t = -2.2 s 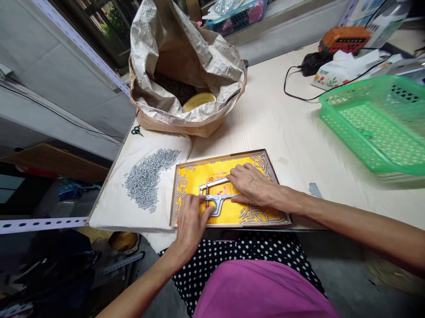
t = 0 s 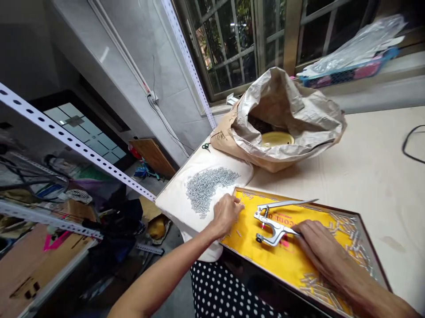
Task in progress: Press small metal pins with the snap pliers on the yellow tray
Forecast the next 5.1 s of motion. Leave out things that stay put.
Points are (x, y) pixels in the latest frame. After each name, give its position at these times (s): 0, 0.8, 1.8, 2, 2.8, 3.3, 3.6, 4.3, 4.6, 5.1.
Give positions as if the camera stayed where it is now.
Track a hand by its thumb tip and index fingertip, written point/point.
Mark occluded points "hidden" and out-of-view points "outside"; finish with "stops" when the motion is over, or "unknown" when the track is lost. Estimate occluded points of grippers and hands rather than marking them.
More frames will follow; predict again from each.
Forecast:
silver snap pliers: (278, 226) (276, 237) (273, 232) (274, 232) (274, 234) (274, 235) (274, 235) (273, 236) (274, 236) (284, 235)
small metal pin: hidden hidden (254, 234) (255, 234) (260, 242) (259, 244) (260, 245) (259, 245) hidden hidden
left hand: (236, 205)/(237, 206) (216, 192)/(215, 195) (261, 236)/(253, 236) (260, 236)/(255, 236) (267, 241)/(258, 243) (265, 241)/(259, 245) (263, 244)/(261, 247) (264, 245)/(259, 248) (266, 241)/(263, 232) (286, 242)/(284, 232)
right hand: (294, 237)/(290, 238) (291, 242)/(290, 244) (290, 240)/(290, 244) (290, 239)/(290, 244) (290, 239)/(290, 245) (289, 239)/(289, 245) (289, 240)/(288, 244) (287, 247)/(285, 216) (288, 246)/(290, 226) (293, 242)/(292, 236)

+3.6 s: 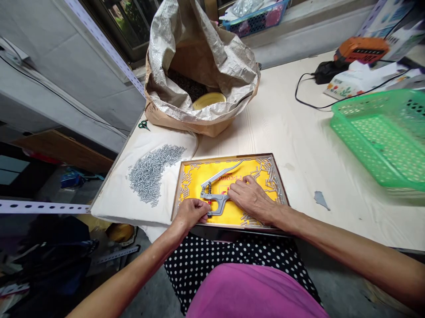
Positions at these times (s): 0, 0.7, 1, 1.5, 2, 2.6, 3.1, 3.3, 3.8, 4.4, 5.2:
silver snap pliers: (219, 196) (219, 196) (220, 196) (227, 192) (219, 195) (216, 196) (218, 196) (218, 195) (218, 196) (212, 200) (212, 200)
left hand: (213, 207)/(210, 211) (213, 207)/(210, 212) (214, 204)/(211, 197) (229, 197)/(227, 189) (211, 194)/(211, 186) (204, 202)/(201, 208) (166, 172)/(168, 173) (161, 171)/(160, 173) (161, 171)/(162, 173) (166, 175)/(164, 178) (150, 190)/(147, 192)
right hand: (230, 195)/(231, 198) (231, 200)/(226, 176) (231, 199)/(231, 182) (234, 194)/(233, 189) (233, 204)/(232, 187) (231, 198)/(232, 200) (231, 199)/(233, 201) (231, 199)/(234, 201) (231, 199)/(233, 201) (180, 179)/(184, 176) (165, 177)/(167, 178)

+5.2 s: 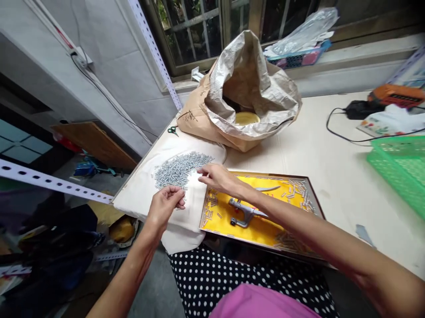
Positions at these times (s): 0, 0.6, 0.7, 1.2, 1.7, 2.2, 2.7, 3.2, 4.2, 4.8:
small metal pin: hidden hidden hidden (231, 210) (235, 217) (234, 219) (236, 220) (235, 221) hidden hidden
left hand: (188, 189)/(183, 191) (221, 208)/(224, 213) (217, 210)/(220, 214) (237, 211)/(231, 211) (240, 218)/(234, 219) (240, 220)/(233, 222) (241, 221)/(232, 222) (237, 219)/(231, 225) (251, 211)/(249, 208) (229, 210)/(221, 220)
right hand: (201, 180)/(202, 181) (260, 214)/(262, 215) (260, 213)/(262, 215) (266, 213)/(261, 216) (265, 214)/(259, 215) (262, 215)/(257, 217) (260, 220)/(253, 189) (258, 215)/(258, 197) (259, 207)/(257, 209) (253, 207)/(255, 210)

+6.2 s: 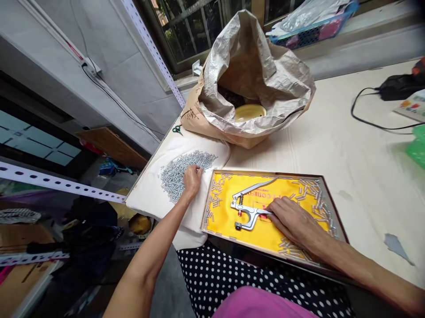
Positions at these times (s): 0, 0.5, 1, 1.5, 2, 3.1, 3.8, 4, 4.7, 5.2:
small metal pin: hidden hidden (230, 209) (239, 219) (239, 223) hidden hidden hidden hidden hidden
left hand: (201, 170)/(202, 170) (220, 203)/(221, 206) (230, 210)/(229, 212) (243, 219)/(238, 221) (242, 221)/(239, 225) (262, 217)/(263, 193) (260, 210)/(258, 198) (241, 206)/(236, 207) (221, 209)/(221, 214) (201, 171)/(199, 174)
right hand: (269, 213)/(269, 215) (265, 212)/(267, 213) (267, 211)/(264, 214) (269, 214)/(265, 218) (265, 214)/(262, 217) (267, 216)/(265, 199) (265, 212)/(262, 201) (265, 219)/(262, 206) (269, 211)/(270, 216) (267, 212)/(269, 216)

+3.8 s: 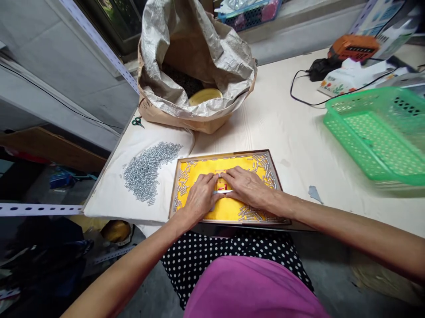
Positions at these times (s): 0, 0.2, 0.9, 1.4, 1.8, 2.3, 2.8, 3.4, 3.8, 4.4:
silver snap pliers: (222, 189) (213, 189) (220, 193) (220, 193) (221, 193) (219, 193) (220, 198) (220, 198) (220, 198) (219, 188)
small metal pin: hidden hidden hidden hidden hidden hidden hidden hidden (159, 188) (198, 198)
left hand: (221, 190)/(219, 180) (204, 190)/(201, 192) (187, 197)/(189, 202) (165, 163)/(164, 167) (163, 166)/(166, 168) (161, 175)/(164, 178) (168, 170)/(165, 173) (147, 182)/(146, 186) (158, 187)/(163, 190) (203, 199)/(198, 201)
right hand: (226, 190)/(223, 181) (226, 196)/(223, 186) (229, 189)/(231, 193) (228, 190)/(230, 194) (227, 191)/(230, 193) (227, 193)/(225, 189) (175, 176)/(180, 169) (144, 170)/(145, 172) (154, 182)/(165, 187) (231, 194)/(232, 191)

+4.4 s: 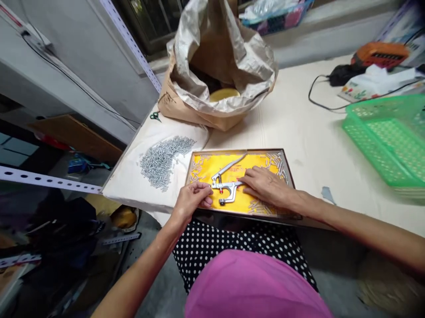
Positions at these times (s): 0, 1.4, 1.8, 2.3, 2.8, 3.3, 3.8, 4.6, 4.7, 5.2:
small metal pin: (212, 188) (221, 200) (222, 201) (221, 202) (222, 202) hidden hidden hidden hidden hidden
left hand: (216, 190)/(211, 192) (223, 199)/(216, 207) (226, 199)/(218, 206) (223, 200)/(217, 208) (222, 201)/(217, 208) (240, 191)/(240, 173) (234, 180)/(232, 178) (216, 189)/(210, 196) (211, 190)/(208, 197) (180, 173)/(181, 176)
right hand: (243, 189)/(243, 186) (250, 189)/(248, 195) (249, 190)/(248, 195) (246, 193)/(247, 193) (245, 195)/(241, 170) (244, 189)/(242, 177) (236, 177)/(238, 177) (233, 183)/(235, 185) (237, 181)/(238, 185) (240, 188)/(243, 191)

